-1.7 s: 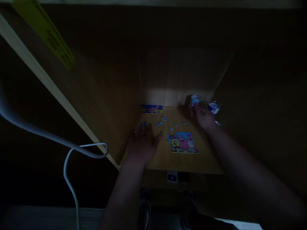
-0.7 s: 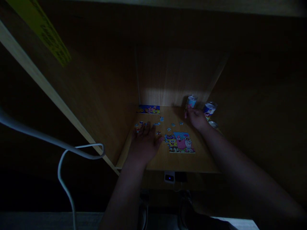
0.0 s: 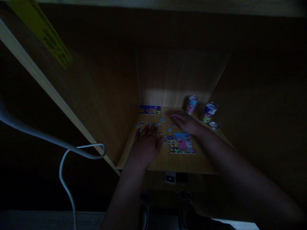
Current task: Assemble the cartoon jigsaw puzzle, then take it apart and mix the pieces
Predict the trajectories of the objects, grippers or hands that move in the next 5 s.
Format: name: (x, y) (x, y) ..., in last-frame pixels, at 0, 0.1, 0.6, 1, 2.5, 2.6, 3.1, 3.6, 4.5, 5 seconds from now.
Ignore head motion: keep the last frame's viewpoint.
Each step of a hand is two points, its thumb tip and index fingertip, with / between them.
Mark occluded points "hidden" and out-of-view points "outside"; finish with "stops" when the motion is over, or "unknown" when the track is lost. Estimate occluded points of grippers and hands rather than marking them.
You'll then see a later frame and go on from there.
light blue jigsaw piece: (170, 130) (170, 130) (170, 130) (170, 130) (171, 121) (170, 124) (171, 130) (172, 132) (171, 131) (175, 123)
left hand: (162, 139)/(159, 128) (162, 140)/(160, 129) (163, 140)/(162, 130) (165, 142)/(169, 137) (161, 144)/(173, 141) (163, 144)/(173, 141) (167, 142)/(173, 141) stops
right hand: (174, 118)/(170, 118) (170, 122)/(164, 117) (173, 120)/(173, 121) (173, 122)/(173, 123) (173, 121)/(171, 120) (171, 123)/(169, 123) (172, 131)/(170, 130) (171, 133)/(172, 131) (169, 130)/(172, 130) (184, 110)/(183, 117)

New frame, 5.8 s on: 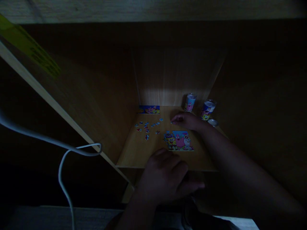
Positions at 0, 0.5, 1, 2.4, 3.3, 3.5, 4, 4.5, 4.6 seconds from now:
light blue jigsaw piece: (176, 122) (176, 122) (176, 122) (177, 124) (171, 131) (171, 132) (171, 132) hidden hidden
left hand: (206, 186)/(186, 173) (182, 156)/(176, 142) (182, 155)/(177, 145) (180, 154)/(177, 146) stops
right hand: (173, 123)/(172, 122) (180, 118)/(178, 119) (181, 122)/(180, 122) (177, 123)/(176, 123) (170, 133)/(170, 131) (171, 134)/(171, 132) (171, 132)/(171, 131) (176, 117)/(174, 118) (175, 119)/(173, 119)

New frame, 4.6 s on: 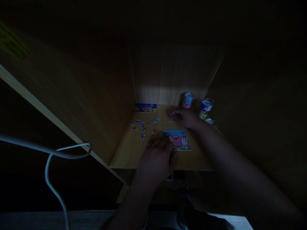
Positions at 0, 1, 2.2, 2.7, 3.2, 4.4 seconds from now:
light blue jigsaw piece: (170, 121) (166, 126) (164, 133) (165, 133) hidden hidden
left hand: (175, 154)/(174, 146) (178, 158)/(180, 148) stops
right hand: (172, 118)/(170, 118) (166, 127)/(166, 125) (164, 135)/(164, 131) (164, 134)/(163, 131) (168, 117)/(168, 119) (176, 121)/(177, 121)

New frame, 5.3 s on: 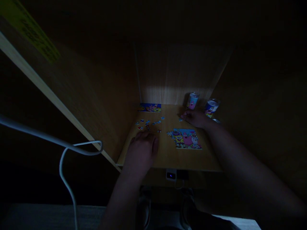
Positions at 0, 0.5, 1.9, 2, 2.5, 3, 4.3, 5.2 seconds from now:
left hand: (156, 140)/(157, 142) (154, 140)/(155, 139) (167, 136)/(163, 126) (168, 136)/(163, 126) (168, 138)/(164, 126) (164, 137)/(167, 139) (164, 137)/(165, 136) (167, 134)/(171, 134)
right hand: (181, 117)/(184, 120) (181, 117)/(183, 120) (180, 119)/(181, 121) (180, 118)/(182, 121) (180, 119)/(181, 121) (179, 119)/(182, 121) (176, 137)/(178, 133) (171, 137)/(170, 132)

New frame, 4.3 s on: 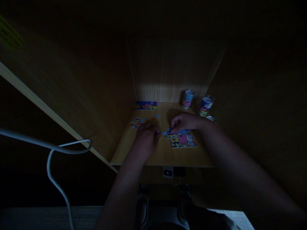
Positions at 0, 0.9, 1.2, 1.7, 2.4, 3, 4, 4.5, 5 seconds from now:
light blue jigsaw piece: (159, 116) (159, 116) (159, 116) (159, 116) (159, 116) hidden (169, 123) (165, 128) (165, 128)
left hand: (159, 135)/(160, 134) (162, 132)/(165, 131) (159, 131)/(164, 130) (157, 138)/(166, 138) (157, 138)/(166, 139) (159, 138)/(166, 139) stops
right hand: (171, 134)/(173, 131) (165, 134)/(164, 130) (165, 129)/(164, 126) (164, 130)/(164, 129) (162, 128)/(163, 126) (166, 121)/(163, 118) (168, 125)/(168, 124) (166, 128)/(166, 126) (166, 128)/(166, 127)

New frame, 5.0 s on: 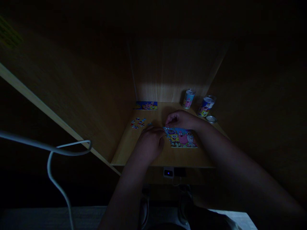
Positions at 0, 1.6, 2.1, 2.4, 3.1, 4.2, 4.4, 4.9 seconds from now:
light blue jigsaw piece: hidden (175, 119) (175, 119) (175, 119) (175, 119) (175, 120) (174, 120) (168, 120)
right hand: (167, 128)/(166, 127) (171, 113)/(178, 119) (171, 114)/(178, 119) (171, 114)/(178, 119) (176, 110)/(178, 114) (176, 120)/(176, 120) (175, 121)/(177, 120) (170, 122)/(170, 121)

